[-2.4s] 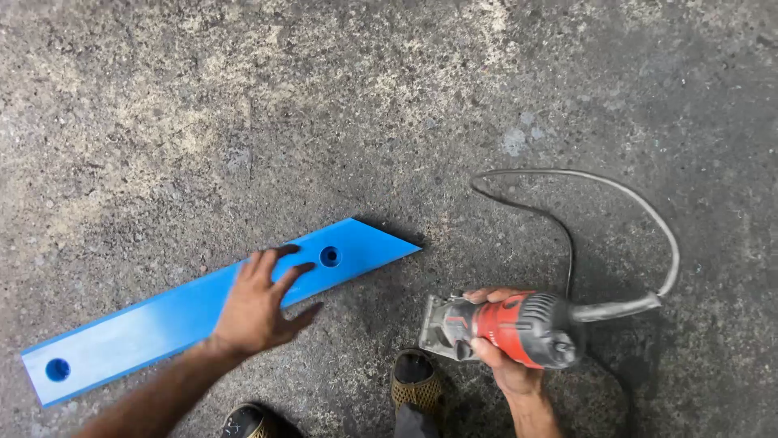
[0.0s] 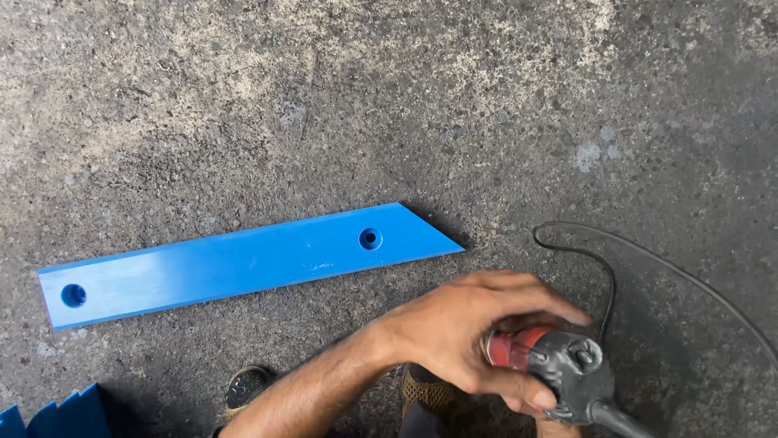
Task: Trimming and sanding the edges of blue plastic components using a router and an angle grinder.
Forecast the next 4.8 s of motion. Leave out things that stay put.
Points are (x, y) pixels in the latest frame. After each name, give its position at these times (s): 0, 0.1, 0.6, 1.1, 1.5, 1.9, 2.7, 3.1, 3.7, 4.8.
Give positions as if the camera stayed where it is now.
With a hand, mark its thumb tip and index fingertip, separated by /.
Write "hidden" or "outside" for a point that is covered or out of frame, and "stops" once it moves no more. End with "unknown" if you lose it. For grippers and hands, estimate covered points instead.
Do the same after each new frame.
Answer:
red and grey corded trim router: (542, 359) (536, 359) (501, 327) (449, 351) (432, 344) (434, 335) (447, 328) (451, 323) (453, 322) (441, 308)
long blue plastic plank with two holes and an angled end: (237, 265) (237, 265) (218, 287) (186, 290) (181, 291) (180, 294) (184, 296) stops
left hand: (544, 409)/(571, 329) (509, 341)/(518, 277) (364, 290)/(357, 221) (336, 308)/(328, 236) (335, 313)/(329, 239) (333, 313)/(329, 240) (333, 314)/(329, 240) (334, 312)/(329, 240) (337, 314)/(321, 239) (337, 316)/(324, 236)

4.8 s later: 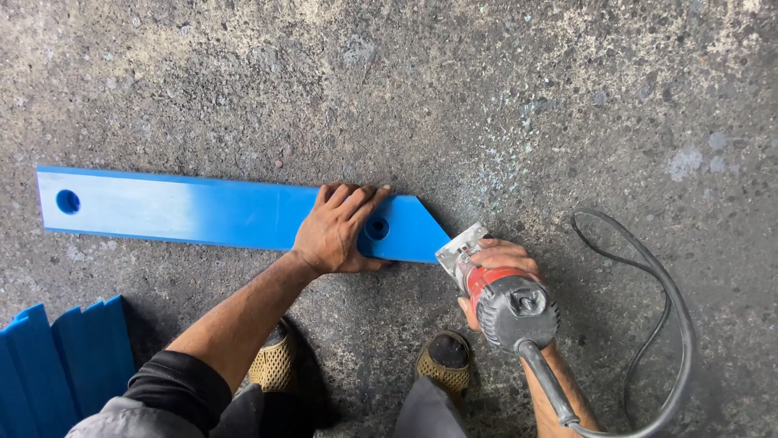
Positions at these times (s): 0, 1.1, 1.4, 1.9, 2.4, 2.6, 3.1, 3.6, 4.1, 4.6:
red and grey corded trim router: (501, 294) (489, 278) (483, 271) (475, 259) (480, 258) (548, 300) (530, 312) (500, 292) (476, 266) (469, 258)
left hand: (379, 270)/(387, 185) (381, 272)/(391, 181) (381, 271)/(391, 181) (382, 271)/(391, 181) (379, 275)/(388, 181) (376, 272)/(383, 178) (350, 266)/(353, 184) (352, 266)/(353, 185) (349, 269)/(354, 189) (352, 269)/(357, 192)
right hand: (457, 302)/(485, 265) (445, 288)/(474, 252) (440, 281)/(468, 243) (432, 270)/(459, 231) (440, 278)/(472, 237) (494, 301)/(539, 265) (481, 318)/(518, 279) (455, 300)/(486, 265) (435, 279)/(459, 243) (430, 272)/(452, 237)

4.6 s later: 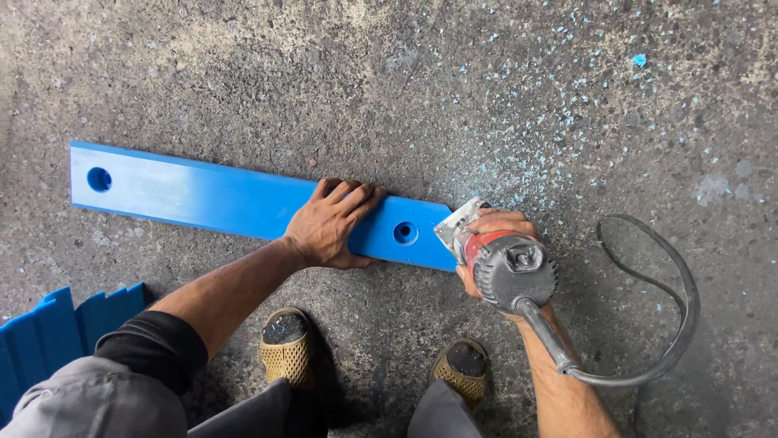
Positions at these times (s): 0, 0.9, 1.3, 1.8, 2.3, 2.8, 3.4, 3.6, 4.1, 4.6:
red and grey corded trim router: (497, 257) (489, 244) (486, 234) (457, 215) (518, 238) (532, 302) (482, 205) (498, 201) (678, 317) (670, 305)
right hand: (455, 270)/(482, 235) (444, 256)/(471, 218) (439, 248)/(462, 209) (415, 233)/(433, 189) (474, 253)/(499, 217) (486, 305)/(522, 269) (457, 240)/(486, 203) (478, 228)/(508, 190) (645, 317)/(693, 300) (637, 310)/(685, 286)

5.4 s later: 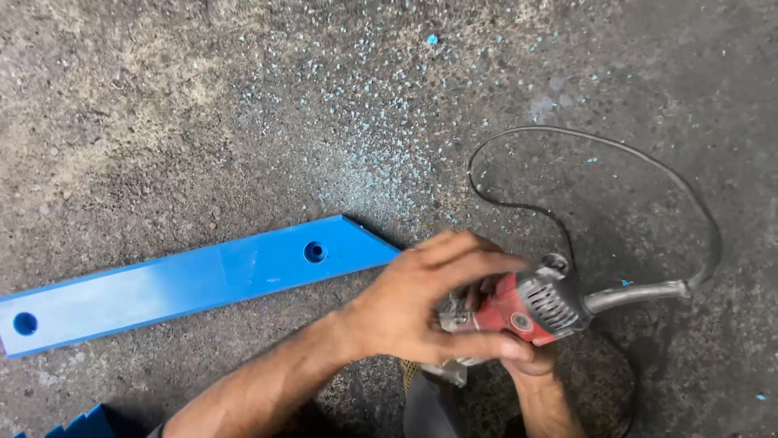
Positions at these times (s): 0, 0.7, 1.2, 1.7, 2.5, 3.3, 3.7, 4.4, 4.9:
red and grey corded trim router: (517, 311) outside hidden hidden hidden hidden hidden hidden hidden
right hand: (506, 335)/(502, 277) outside unknown

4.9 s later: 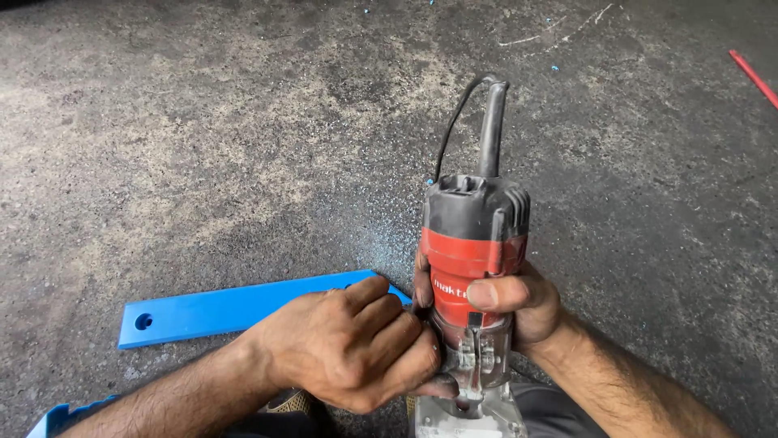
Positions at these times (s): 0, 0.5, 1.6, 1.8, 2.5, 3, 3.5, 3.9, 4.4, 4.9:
red and grey corded trim router: (473, 282) (502, 278) (505, 281) (499, 280) (502, 276) (499, 278) (496, 277) (493, 280) (505, 277) (506, 275)
left hand: (442, 384)/(408, 347) (458, 340)/(432, 341) (454, 396)/(439, 342) (460, 388)/(422, 353) (449, 397)/(443, 329) (447, 392)/(437, 333) (448, 386)/(427, 342) (454, 357)/(408, 371) outside/(404, 332) outside/(402, 344)
right hand: (473, 292)/(424, 251) (511, 298)/(459, 241) (516, 305)/(458, 246) (511, 306)/(452, 251) (514, 298)/(452, 243) (512, 301)/(448, 248) (506, 296)/(448, 244) (509, 308)/(444, 247) (524, 307)/(456, 241) (522, 308)/(456, 244)

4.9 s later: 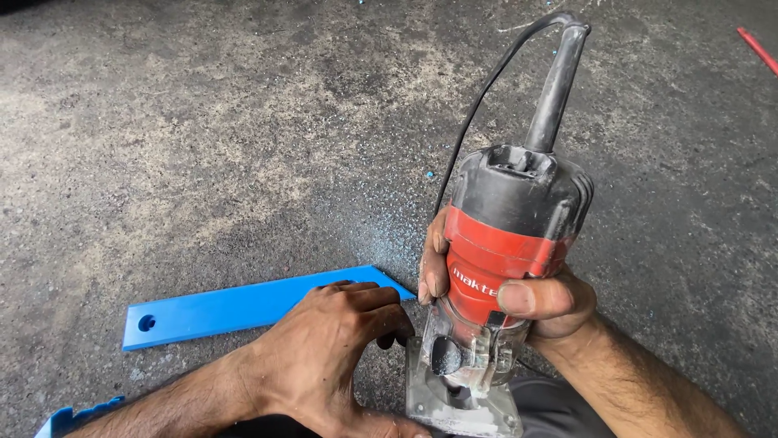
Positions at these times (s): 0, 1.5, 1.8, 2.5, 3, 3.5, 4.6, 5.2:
red and grey corded trim router: (500, 268) (494, 264) (493, 265) (486, 260) (487, 264) (476, 269) (485, 276) (482, 272)
left hand: outside/(398, 342) outside/(394, 347) outside/(392, 347) outside/(383, 355) outside/(387, 353) outside/(393, 349) (404, 412)/(389, 330) (429, 367)/(413, 347)
right hand: (512, 300)/(447, 238) (508, 291)/(444, 239) (508, 291)/(444, 237) (496, 281)/(436, 237) (485, 289)/(436, 237) (473, 291)/(425, 236) (481, 311)/(430, 252) (486, 300)/(433, 246)

